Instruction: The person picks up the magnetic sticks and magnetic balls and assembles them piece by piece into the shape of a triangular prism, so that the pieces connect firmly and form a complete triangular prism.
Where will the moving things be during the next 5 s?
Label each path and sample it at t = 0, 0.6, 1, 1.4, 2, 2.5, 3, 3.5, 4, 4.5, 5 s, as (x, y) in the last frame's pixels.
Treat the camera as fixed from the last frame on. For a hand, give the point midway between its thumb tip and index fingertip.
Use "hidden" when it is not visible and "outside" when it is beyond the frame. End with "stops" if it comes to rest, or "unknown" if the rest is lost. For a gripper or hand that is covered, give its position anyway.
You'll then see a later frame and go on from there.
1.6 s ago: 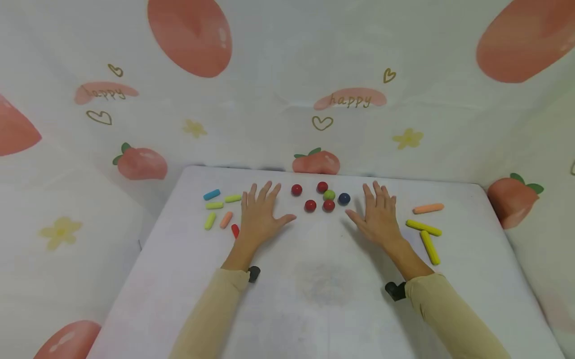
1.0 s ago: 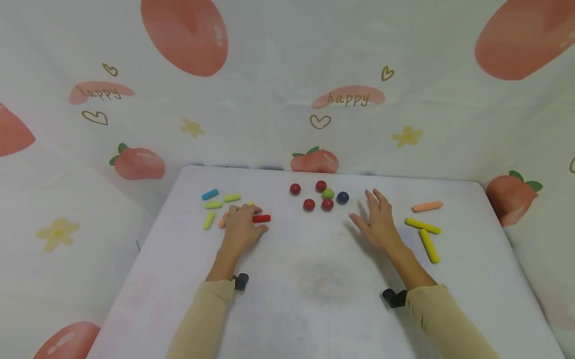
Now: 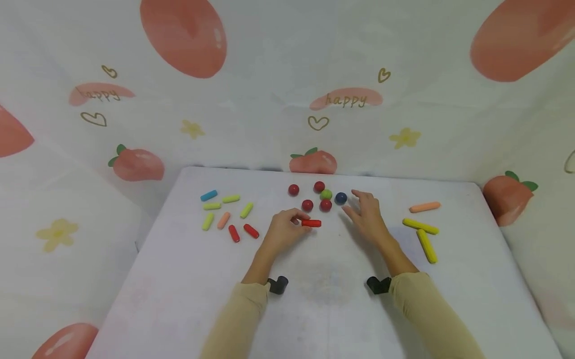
short red magnetic stick: (312, 223) (322, 227) (324, 225) (329, 228) (331, 230) stops
dark blue magnetic ball: (341, 198) (344, 203) (347, 222) (345, 229) (346, 232) stops
red magnetic ball: (307, 205) (307, 205) (307, 205) (307, 205) (307, 205) (307, 205) (308, 205) (311, 220) (314, 230) stops
left hand: (308, 224) (319, 228) (321, 227) (325, 229) (319, 222) (304, 204) (306, 206) (309, 221) (312, 231) (301, 228) (253, 225)
right hand: (348, 199) (342, 201) (346, 224) (344, 232) (342, 235) stops

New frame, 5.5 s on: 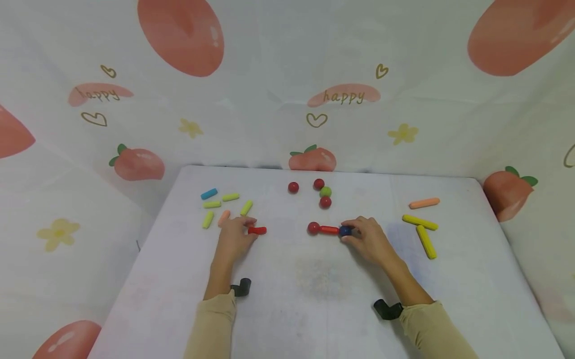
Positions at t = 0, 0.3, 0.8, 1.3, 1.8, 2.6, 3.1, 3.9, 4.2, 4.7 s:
short red magnetic stick: (330, 229) (330, 229) (330, 229) (330, 229) (330, 229) (324, 237) stops
dark blue magnetic ball: (345, 230) (346, 231) (345, 231) (345, 230) (346, 230) (339, 237) (339, 240) (339, 240) (339, 240) (339, 246)
short red magnetic stick: (257, 230) (267, 217) (308, 206) (317, 210) (320, 216) (314, 225) (314, 225) (314, 225) (314, 225) (319, 225)
red magnetic ball: (325, 201) (325, 201) (325, 201) (325, 201) (325, 201) (325, 201) (326, 203) (327, 210) (324, 212) (329, 214)
left hand: (253, 229) (266, 219) (306, 210) (316, 214) (318, 219) (309, 235) stops
right hand: (341, 234) (340, 234) (340, 234) (340, 234) (340, 234) (335, 239) (330, 206) (327, 212) stops

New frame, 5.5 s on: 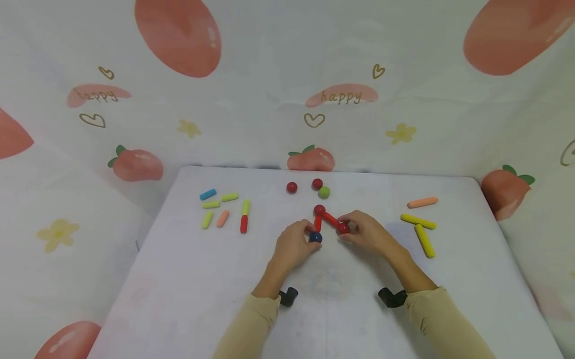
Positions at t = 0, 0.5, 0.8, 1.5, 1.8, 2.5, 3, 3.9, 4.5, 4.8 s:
dark blue magnetic ball: (315, 237) (309, 230) stops
short red magnetic stick: (243, 224) (244, 221) (244, 219) (244, 215) (263, 212) (316, 227) (324, 229) stops
left hand: (315, 240) (274, 210) (242, 215) (246, 215) (265, 212) (314, 228) (322, 230) (307, 230) stops

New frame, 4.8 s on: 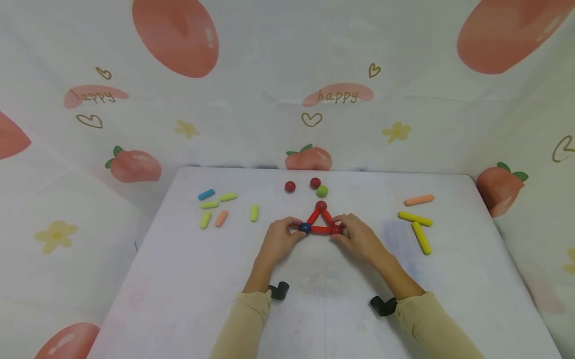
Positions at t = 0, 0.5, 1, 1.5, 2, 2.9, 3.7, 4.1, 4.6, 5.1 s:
short red magnetic stick: (314, 217) (314, 219) (314, 219) (314, 219) (314, 219) (314, 219) (314, 219) (318, 218) (322, 218) (328, 218)
dark blue magnetic ball: (305, 228) (308, 232) (308, 232) (308, 232) (308, 232) (308, 232) (308, 232) (309, 229) (310, 226) (314, 214)
red magnetic ball: (321, 206) (320, 206) (320, 206) (320, 206) (320, 206) (320, 206) (320, 206) (320, 206) (334, 212) (342, 219)
short red magnetic stick: (328, 218) (328, 218) (328, 218) (328, 218) (328, 218) (328, 218) hidden hidden (336, 226) (333, 232)
red magnetic ball: (336, 229) (338, 230) (337, 229) (337, 229) (338, 229) (338, 229) hidden hidden (337, 240) (324, 243)
short lime green magnetic stick: (254, 213) (254, 213) (259, 210) (304, 219) (307, 226) (309, 228) (308, 228) (308, 229) (309, 222) (313, 209)
green magnetic ball: (322, 191) (322, 191) (322, 191) (322, 191) (322, 191) (322, 190) (313, 212) (309, 221) (308, 214) (313, 201)
left hand: (302, 230) (264, 207) (257, 210) (302, 222) (305, 228) (307, 233) (307, 233) (306, 233) (305, 225) (314, 236)
right hand: (330, 232) (332, 234) (333, 234) (333, 233) (333, 233) (323, 189) (313, 214) (309, 224) (327, 212) (336, 222)

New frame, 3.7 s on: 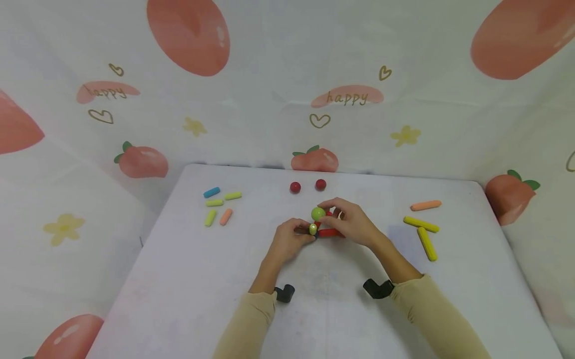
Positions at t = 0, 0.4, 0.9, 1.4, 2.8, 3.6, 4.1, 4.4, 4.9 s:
short red magnetic stick: (318, 224) (322, 222) (327, 220) (333, 220) (341, 224) stops
dark blue magnetic ball: (314, 235) (314, 232) (314, 227) (318, 216) (332, 212) stops
red magnetic ball: (325, 208) (325, 208) (338, 215) (347, 221) (347, 236) stops
red magnetic ball: hidden hidden (341, 243) (328, 245) (317, 238) stops
short lime green magnetic stick: (313, 229) (312, 231) (313, 223) (318, 211) (332, 205) stops
green magnetic ball: (318, 213) (314, 223) (313, 215) (318, 203) (332, 196) stops
short peach magnetic stick: (226, 216) (226, 216) (226, 216) (226, 216) (233, 213) (316, 229) stops
left hand: (311, 234) (310, 235) (309, 226) (318, 237) (229, 213) (314, 232) (303, 219) (288, 186) (294, 185)
right hand: (317, 215) (313, 226) (332, 214) (340, 224) (340, 239) (341, 239) stops

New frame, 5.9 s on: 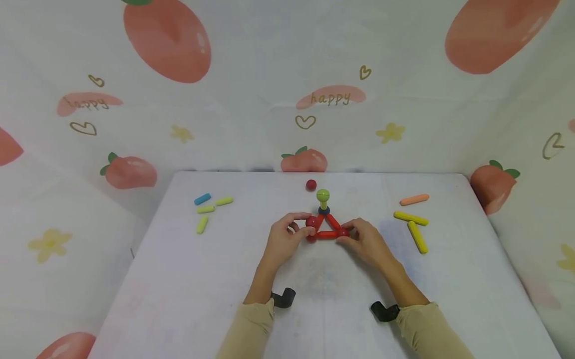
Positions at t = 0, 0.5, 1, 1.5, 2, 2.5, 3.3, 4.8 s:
short red magnetic stick: (333, 222) (333, 222) (330, 223) (326, 224) (323, 224) (316, 218) stops
dark blue magnetic ball: (323, 210) (323, 210) (314, 217) (312, 222) (311, 226) (311, 230) stops
red magnetic ball: (343, 232) (343, 232) (344, 228) (341, 226) (337, 223) (323, 207) stops
short red magnetic stick: (327, 234) (327, 234) (333, 236) (337, 233) (335, 231) (332, 219) stops
red magnetic ball: (311, 238) (311, 238) (318, 247) (324, 251) (329, 250) (340, 232) stops
short red magnetic stick: (319, 220) (319, 220) (316, 230) (317, 236) (318, 239) (324, 231) stops
short lime green magnetic stick: (323, 204) (323, 204) (313, 212) (310, 215) (307, 221) stops
green magnetic ball: (323, 195) (323, 195) (312, 204) (308, 206) (306, 212) (303, 219) (307, 214) (307, 214)
short peach magnetic stick: (314, 235) (317, 239) (320, 243) (326, 247) (331, 247) (342, 225) stops
red magnetic ball: (312, 222) (313, 226) (322, 236) (330, 239) (335, 239) (346, 215) stops
long yellow magnetic stick: (417, 237) (417, 237) (417, 237) (417, 237) (417, 237) (417, 237) (411, 234) (337, 196)
right hand: (338, 237) (338, 236) (338, 230) (343, 233) (328, 255) (349, 233) (413, 239) (335, 199)

